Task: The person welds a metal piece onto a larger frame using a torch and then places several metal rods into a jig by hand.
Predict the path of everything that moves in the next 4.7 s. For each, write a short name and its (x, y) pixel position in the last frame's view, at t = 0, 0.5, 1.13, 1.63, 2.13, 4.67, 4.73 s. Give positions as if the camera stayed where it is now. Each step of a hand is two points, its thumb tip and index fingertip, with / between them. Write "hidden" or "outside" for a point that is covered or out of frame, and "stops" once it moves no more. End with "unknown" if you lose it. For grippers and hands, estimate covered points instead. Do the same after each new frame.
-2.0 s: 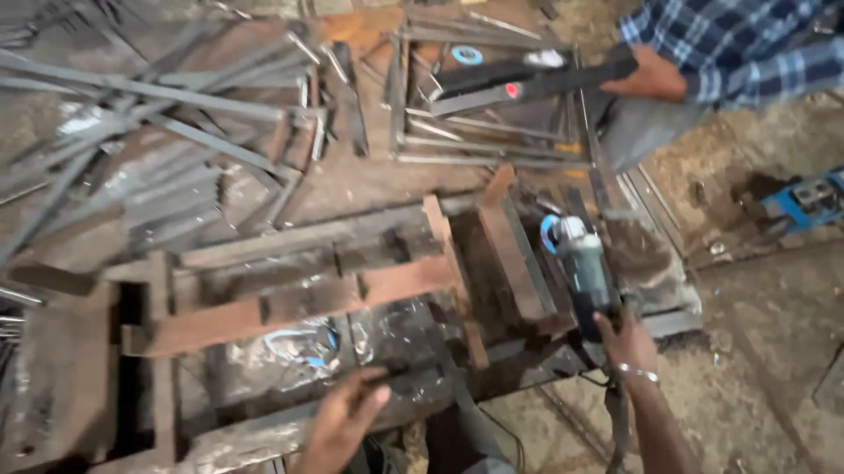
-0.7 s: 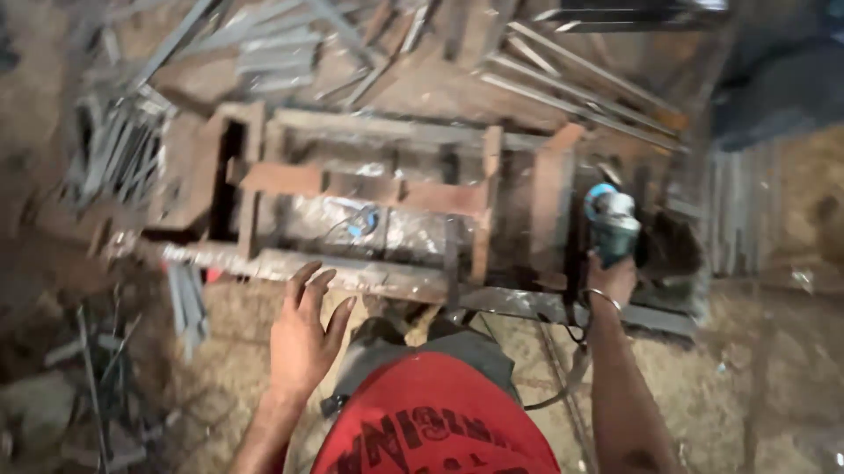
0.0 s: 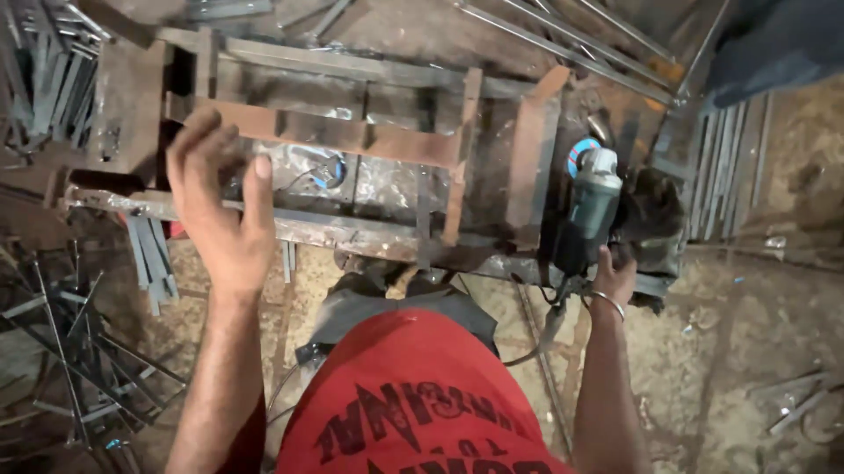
angle grinder with blue disc: (591, 208) (611, 197) outside stops
long flat steel bar: outside outside outside outside outside (246, 44) (268, 52)
left hand: (256, 160)/(234, 132) (343, 170)/(323, 146) (303, 188)/(268, 154) (257, 171)/(232, 151) (279, 194)/(250, 173) (223, 28)/(260, 38) (246, 26)/(269, 39)
right hand: (602, 247)/(620, 251) (587, 214)/(617, 222) (632, 216)/(665, 203) (466, 147)/(482, 121) outside (520, 112)/(514, 90) (523, 122)/(517, 102)

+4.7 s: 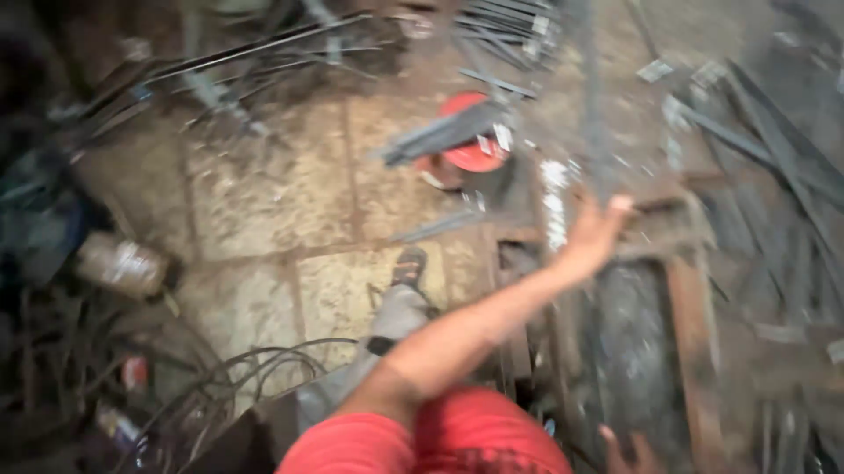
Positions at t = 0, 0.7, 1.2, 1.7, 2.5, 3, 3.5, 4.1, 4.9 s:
long flat steel bar: (596, 211) (684, 269) (749, 284) (730, 293) (778, 346) (758, 377) (773, 384) (786, 360) (729, 302)
left hand: (620, 199)/(603, 200) (662, 262)/(651, 281) (720, 253)/(705, 271) (707, 268)/(688, 285) (706, 272)/(688, 282) (705, 268)/(687, 276) (709, 266)/(688, 277) (692, 246)/(693, 271) (646, 226)/(655, 248)
right hand: (609, 430)/(622, 414) outside/(612, 471) outside outside/(673, 473) outside outside outside unknown

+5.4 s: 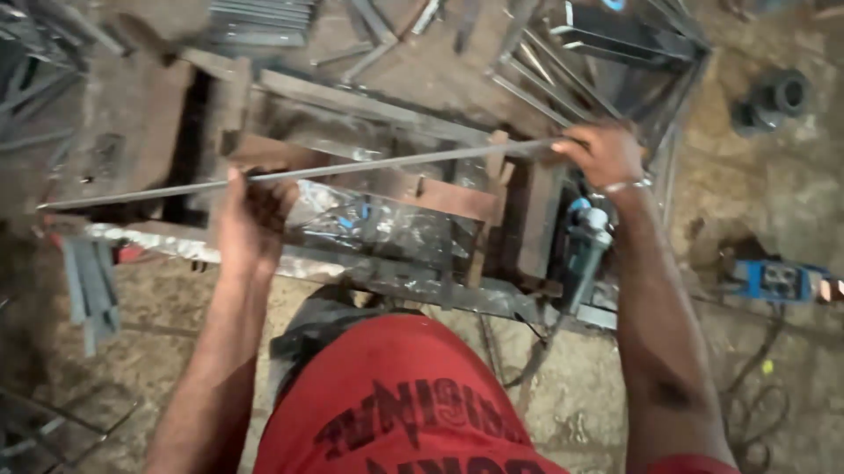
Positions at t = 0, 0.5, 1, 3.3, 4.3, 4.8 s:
long flat steel bar: (323, 171) (333, 169) (328, 179) (401, 191) (413, 232) (381, 206)
left hand: (230, 174)/(265, 173) (244, 164)/(275, 162) (241, 173)/(272, 171) (288, 191)/(268, 191) (234, 171)/(215, 181) (232, 149)/(222, 148)
right hand: (557, 146)/(569, 136) (566, 160)/(575, 155) (560, 168)/(571, 159) unknown

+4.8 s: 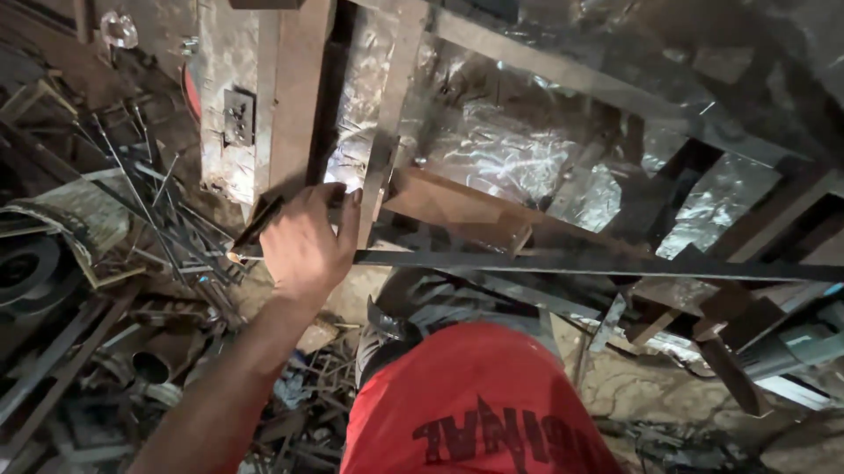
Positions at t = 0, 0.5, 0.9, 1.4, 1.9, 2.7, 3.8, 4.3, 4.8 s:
long flat steel bar: (554, 265) (571, 202) (560, 168) (566, 173) (401, 29) stops
left hand: (353, 197)/(337, 191) (345, 157)/(330, 149) (508, 145)/(473, 123) (504, 138)/(471, 145) (515, 157)/(483, 129) (542, 305)/(532, 255) (380, 300)/(370, 254) (230, 248)/(229, 249) (274, 250)/(266, 243)

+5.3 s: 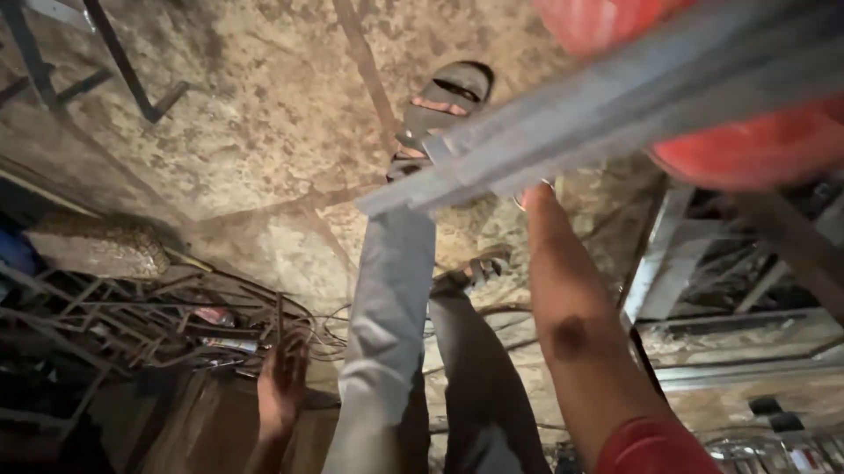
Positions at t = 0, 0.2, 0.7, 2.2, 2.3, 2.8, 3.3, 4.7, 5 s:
left hand: (303, 352)/(296, 334) (311, 333)/(309, 319) (320, 336)/(317, 322) outside outside outside unknown
right hand: (510, 161)/(518, 166) (513, 162)/(515, 164) (552, 197)/(549, 190) outside outside outside outside outside outside

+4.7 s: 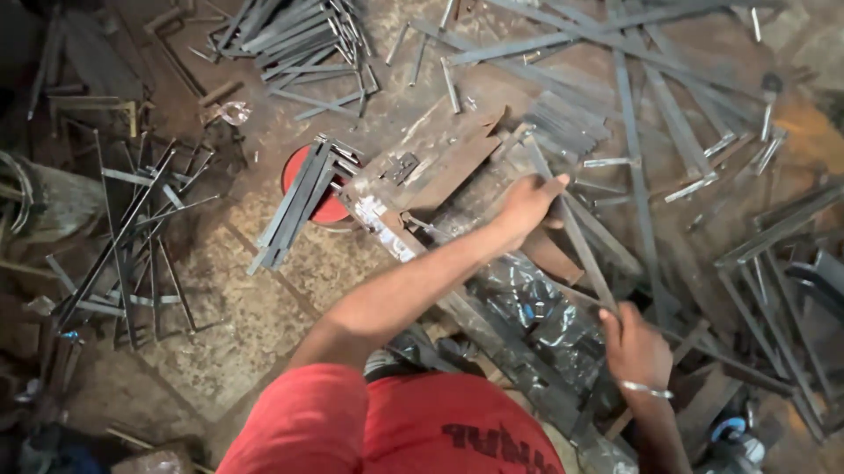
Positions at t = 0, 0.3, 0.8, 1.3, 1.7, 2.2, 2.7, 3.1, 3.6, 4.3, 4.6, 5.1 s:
short flat bar with welded pin: (571, 221) (568, 216) (560, 210) (573, 209) (571, 211) (566, 192) (553, 170) (549, 176) (541, 182) (531, 176) (532, 177) (637, 282)
left hand: (560, 173)/(563, 189) (559, 164)/(558, 175) (546, 160)/(541, 162) (556, 154)/(554, 166) (552, 154)/(551, 161) (550, 152)/(544, 161) (538, 134)/(529, 138) (538, 140)/(528, 150) (521, 136)/(522, 147) (514, 140)/(515, 151) (519, 145)/(515, 153) (685, 226)/(677, 215)
right hand: (602, 311)/(616, 315) (611, 306)/(622, 308) (610, 298)/(614, 298) (623, 314)/(627, 324) (621, 308)/(621, 316) (612, 285)/(617, 295) (609, 256)/(614, 269) (599, 263)/(603, 272) (590, 270)/(590, 261) (585, 270)/(585, 263) (579, 269)/(581, 263) (664, 394)/(680, 391)

